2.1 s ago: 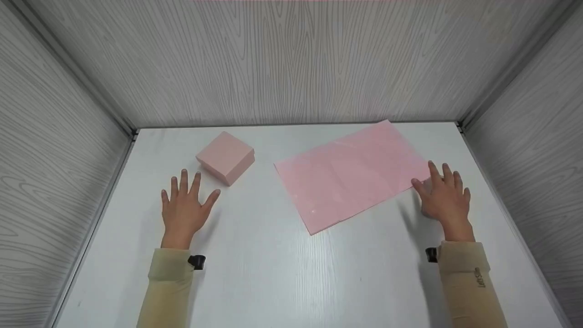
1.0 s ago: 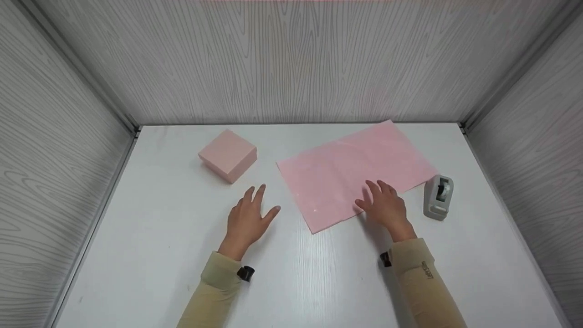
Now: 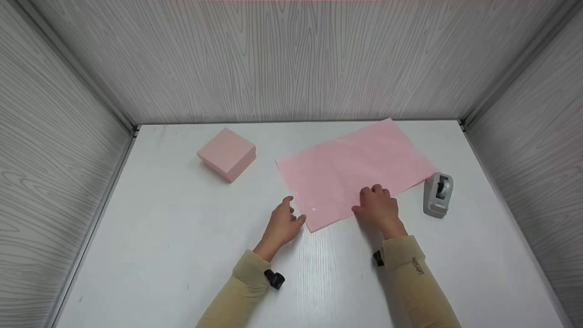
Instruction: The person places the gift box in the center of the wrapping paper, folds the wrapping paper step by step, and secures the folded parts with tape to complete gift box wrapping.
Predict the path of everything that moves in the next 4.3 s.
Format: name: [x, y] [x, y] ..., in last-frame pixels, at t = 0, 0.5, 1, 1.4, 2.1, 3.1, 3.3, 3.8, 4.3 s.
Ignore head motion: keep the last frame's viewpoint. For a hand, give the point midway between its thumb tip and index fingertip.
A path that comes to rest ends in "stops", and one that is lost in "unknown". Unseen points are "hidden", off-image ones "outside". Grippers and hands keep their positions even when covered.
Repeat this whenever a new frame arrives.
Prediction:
pink wrapping paper sheet: [353, 173] [353, 173] [353, 173] [353, 173] [347, 172] [314, 189] [315, 190] [313, 194] [314, 200]
left hand: [295, 201] [306, 208] [304, 197] [306, 198] [299, 199] [245, 208] [244, 209] [241, 213] [236, 218]
right hand: [354, 197] [354, 197] [354, 197] [354, 197] [358, 190] [390, 197] [389, 196] [388, 200] [392, 212]

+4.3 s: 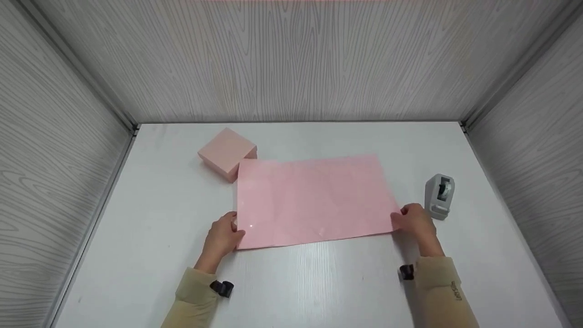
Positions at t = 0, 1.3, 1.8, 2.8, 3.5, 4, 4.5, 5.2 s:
pink wrapping paper sheet: [315, 200] [319, 218] [317, 221] stops
pink square gift box: [228, 154] [228, 154] [228, 154] [228, 154] [228, 154] [228, 154] [228, 154] [257, 153]
left hand: [237, 218] [251, 221] [250, 223] [248, 225] [228, 185] [214, 163] [219, 162] [233, 151]
right hand: [393, 214] [377, 214] [369, 218] unknown

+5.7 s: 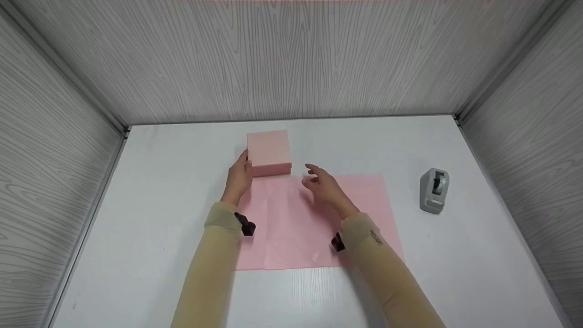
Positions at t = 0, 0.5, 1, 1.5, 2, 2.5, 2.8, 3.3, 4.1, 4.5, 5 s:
pink wrapping paper sheet: [312, 220] [312, 220] [312, 220] [312, 220] [312, 220] [312, 220] [312, 220] [312, 220] [312, 222] [306, 214] [306, 210]
pink square gift box: [270, 153] [283, 156] [286, 157] [293, 157] [300, 166] [309, 183] [314, 197] [314, 204] [314, 205] [308, 196] [306, 193]
left hand: [246, 150] [259, 153] [263, 154] [269, 154] [276, 167] [285, 186] [290, 198] [292, 207] [267, 219] [263, 210] [268, 194]
right hand: [301, 168] [299, 164] [300, 161] [310, 156] [319, 170] [327, 190] [331, 202] [331, 209] [348, 216] [342, 209] [331, 193]

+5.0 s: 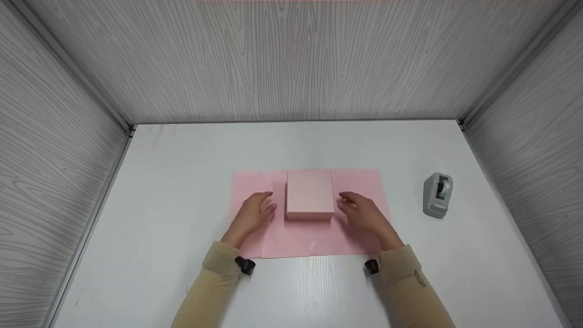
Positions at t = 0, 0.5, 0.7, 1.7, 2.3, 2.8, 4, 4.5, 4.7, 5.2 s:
left hand: [271, 195] [285, 193] [286, 194] [286, 200] [287, 200] [286, 199] [286, 199] [286, 200] [285, 197] [286, 195]

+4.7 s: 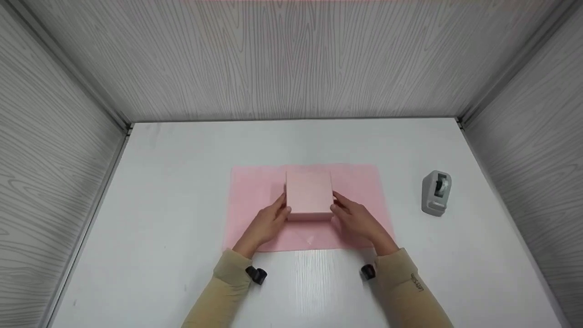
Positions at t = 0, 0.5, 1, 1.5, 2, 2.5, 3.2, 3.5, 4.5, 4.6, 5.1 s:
left hand: [284, 195] [284, 193] [284, 193] [280, 208] [275, 219] [275, 219] [275, 219] [273, 213] [304, 184] stops
right hand: [328, 194] [328, 193] [332, 191] [378, 206] [380, 221] [379, 220] [383, 206] [369, 203] [319, 206] [316, 206] [314, 204]

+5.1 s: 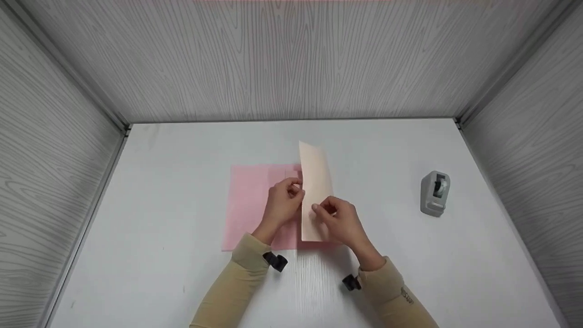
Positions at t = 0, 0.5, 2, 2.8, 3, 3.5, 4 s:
left hand: [300, 182] [294, 183] [289, 186] [290, 183] [290, 183] [284, 182] [243, 193]
right hand: [312, 205] [324, 185] [318, 186] stops

